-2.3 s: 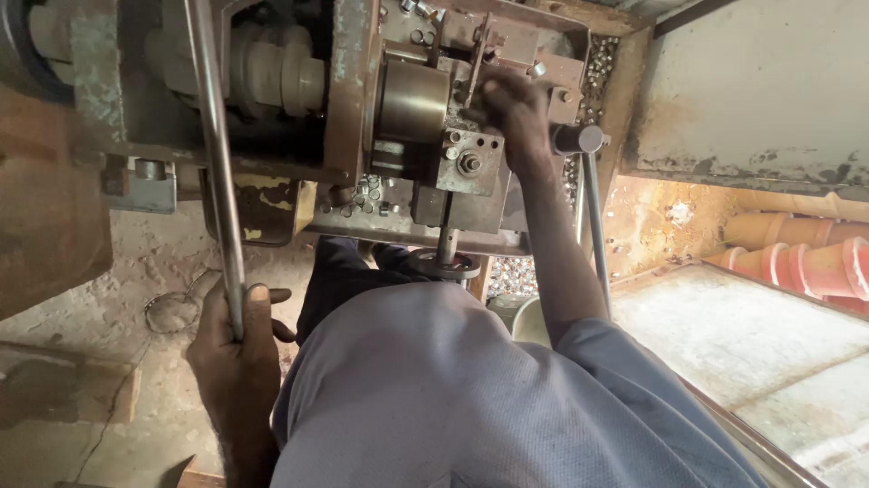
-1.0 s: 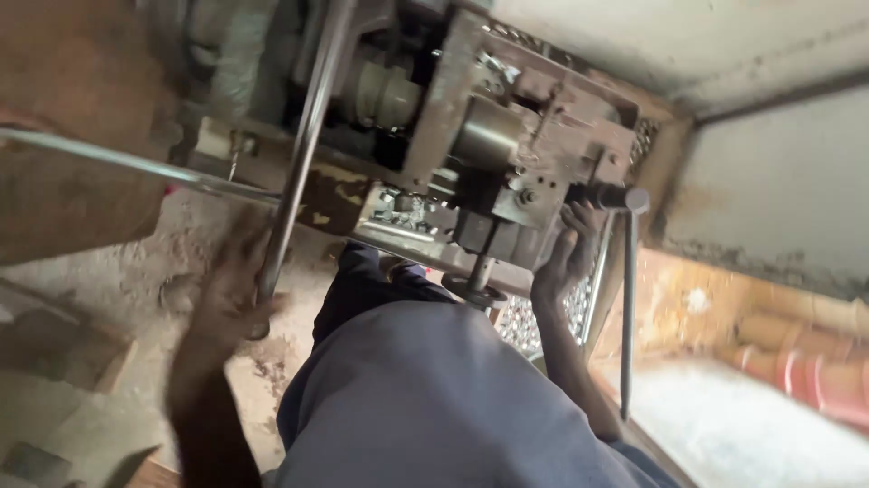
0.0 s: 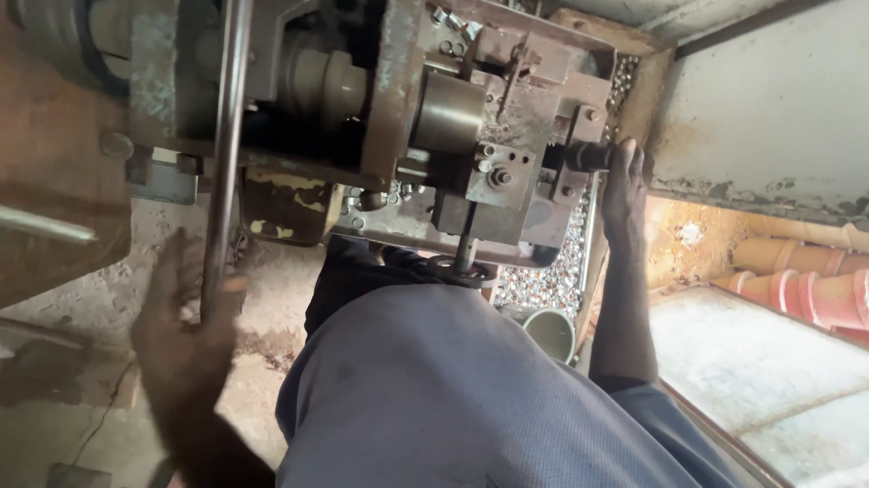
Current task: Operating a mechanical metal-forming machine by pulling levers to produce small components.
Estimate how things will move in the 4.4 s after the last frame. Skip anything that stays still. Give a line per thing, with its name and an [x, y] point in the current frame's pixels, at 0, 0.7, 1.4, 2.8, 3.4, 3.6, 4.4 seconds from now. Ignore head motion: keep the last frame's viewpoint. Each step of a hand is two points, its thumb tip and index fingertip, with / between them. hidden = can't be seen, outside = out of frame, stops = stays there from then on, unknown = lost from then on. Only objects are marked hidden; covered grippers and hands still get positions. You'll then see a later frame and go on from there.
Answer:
long shiny steel lever: [228, 129] [220, 139] [208, 159] [225, 91] [268, 81] [208, 109] [169, 116]
dark lever with cylindrical hub: [611, 203] [627, 191] [626, 185] [632, 154] [662, 151] [666, 147] [679, 46]
left hand: [213, 278]/[181, 237] [210, 245]/[176, 230] [223, 234]/[199, 222] [270, 250]/[213, 196] [258, 233]/[262, 185] outside [221, 302]/[143, 247]
right hand: [620, 160]/[623, 141] [656, 147]/[615, 160] [637, 142]/[629, 146] [622, 120]/[633, 133] [651, 116]/[660, 133] [656, 113]/[664, 130] [650, 20]/[661, 21]

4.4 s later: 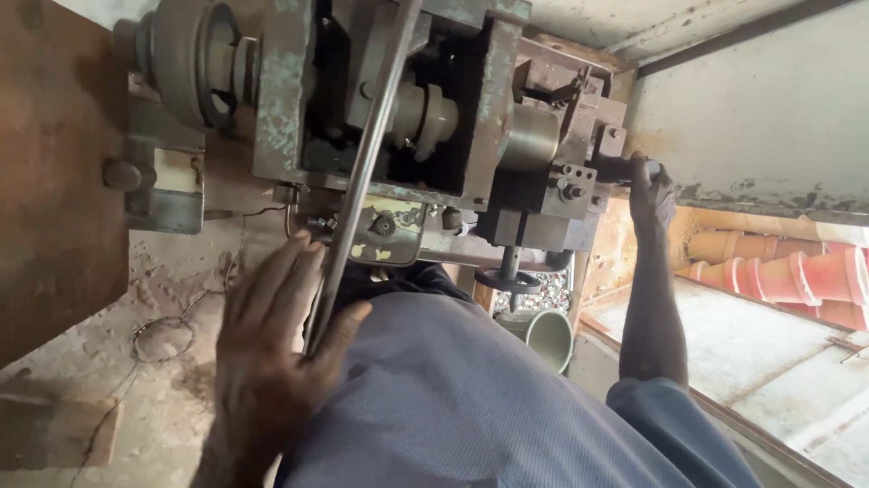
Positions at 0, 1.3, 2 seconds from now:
long shiny steel lever: [371, 146] [208, 181] [329, 162]
dark lever with cylindrical hub: [649, 183] [670, 73] [683, 299]
left hand: [364, 312]/[315, 248] [293, 297]/[253, 299] [344, 288]/[297, 253]
right hand: [639, 161]/[644, 164] [662, 44]/[675, 36] [690, 258]/[694, 255]

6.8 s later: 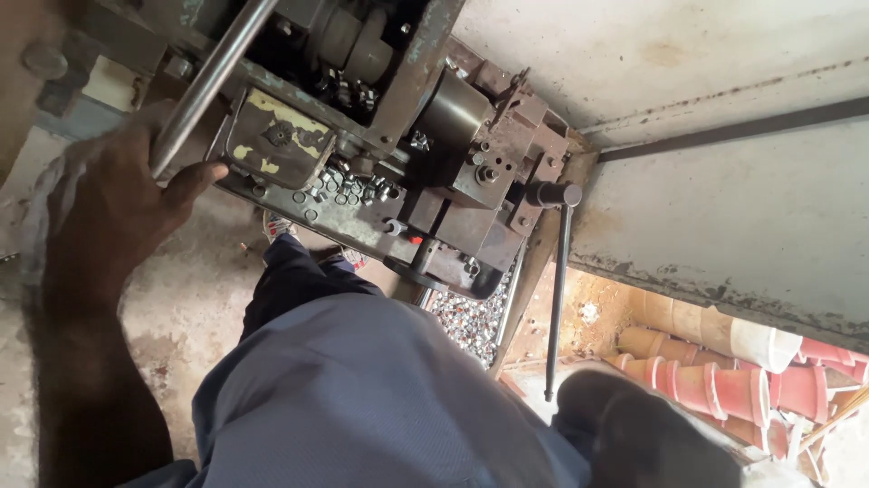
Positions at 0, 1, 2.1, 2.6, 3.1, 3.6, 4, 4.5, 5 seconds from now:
long shiny steel lever: [220, 65] [223, 73] [218, 60] [206, 49] [200, 48] [203, 53] [194, 58] [173, 51] [140, 28]
dark lever with cylindrical hub: [559, 287] [554, 277] [530, 305] [543, 310] [545, 309] [542, 316] [524, 308] [529, 302] [525, 310]
left hand: [222, 168]/[187, 126] [69, 176]/[77, 197] [76, 199]/[39, 168] [46, 184]/[0, 155] [32, 182]/outside [31, 183]/outside [16, 193]/outside outside outside

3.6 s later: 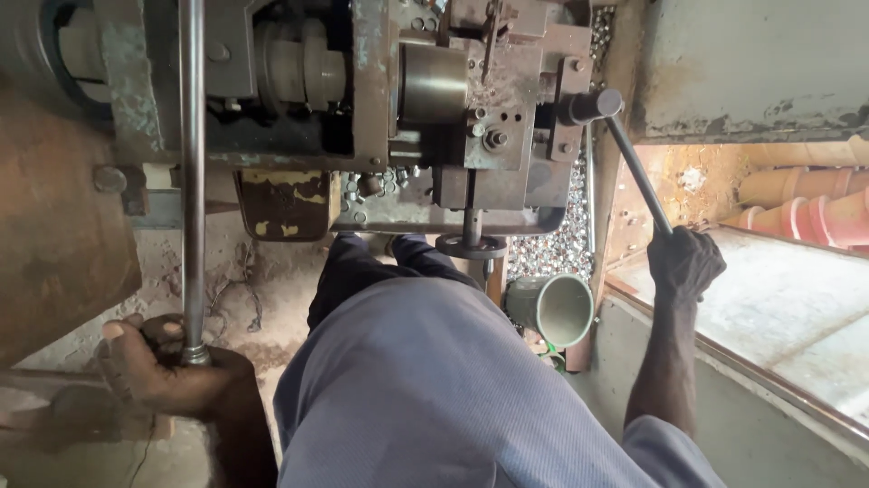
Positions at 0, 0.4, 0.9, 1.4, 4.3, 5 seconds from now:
long shiny steel lever: [193, 156] [197, 152] [185, 148] [148, 151] [104, 155] [104, 133]
dark lever with cylindrical hub: [648, 192] [623, 195] [625, 189] [622, 201] [622, 208] [622, 208]
small metal handwheel: [471, 247] [471, 247] [471, 247] [471, 247] [454, 205] [460, 212]
left hand: [153, 329]/[113, 324] [157, 329]/[116, 336] [93, 361]/[74, 328] [64, 342]/[23, 330] outside outside
right hand: [666, 223]/[670, 245] [619, 231]/[624, 261] [609, 221]/[623, 237] [594, 231]/[631, 217] [487, 252]/[460, 266] [508, 253]/[481, 258]

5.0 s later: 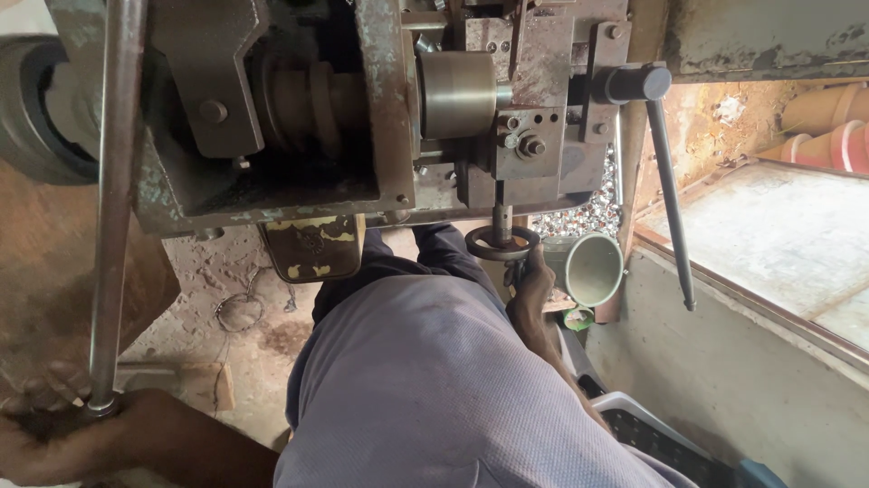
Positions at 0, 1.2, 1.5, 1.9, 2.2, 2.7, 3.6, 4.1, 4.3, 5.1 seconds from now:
long shiny steel lever: [115, 190] [122, 185] [137, 186] [143, 189] [117, 188] [116, 182] [114, 187] [117, 187] [117, 186] [124, 197]
left hand: [59, 386]/[8, 418] [73, 364]/[11, 410] [114, 391]/[55, 412] [113, 380]/[51, 420] [48, 376]/outside [55, 398]/outside [42, 417]/[41, 404] [9, 440]/[28, 394] [62, 398]/[3, 419] outside/[12, 410]
right hand: [543, 244]/[515, 248] [523, 271]/[506, 271] [496, 245]/[493, 241] [468, 253]/[464, 245] [458, 260]/[468, 263] [494, 263]/[485, 262] [558, 243]/[518, 258] [527, 267]/[509, 269] [469, 261]/[470, 243] [490, 278]/[489, 270]

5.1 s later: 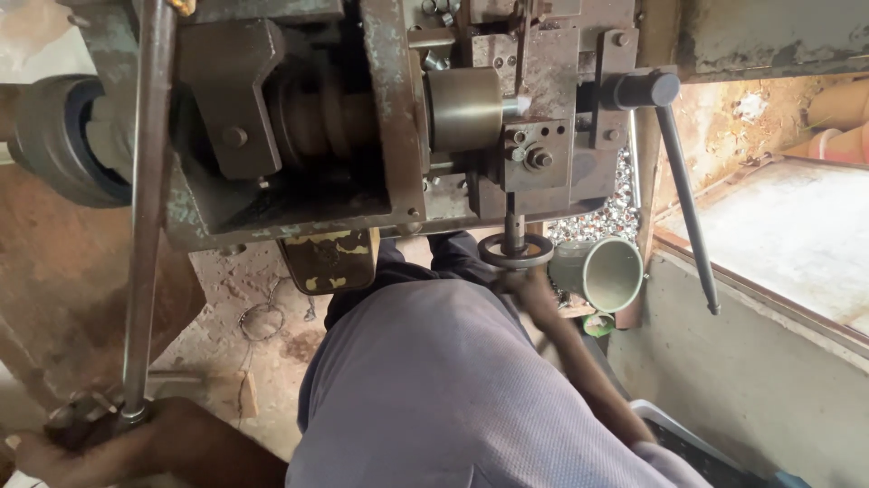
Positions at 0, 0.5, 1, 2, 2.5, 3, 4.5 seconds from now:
left hand: [18, 440]/[50, 412] [25, 440]/[74, 410] [51, 430]/[65, 410] [48, 428]/[39, 410] unknown
right hand: [501, 281]/[500, 273] [524, 258]/[510, 268] [573, 254]/[530, 266] [529, 258]/[522, 265] [487, 254]/[489, 249] [487, 265]/[480, 254] [539, 263]/[526, 261]

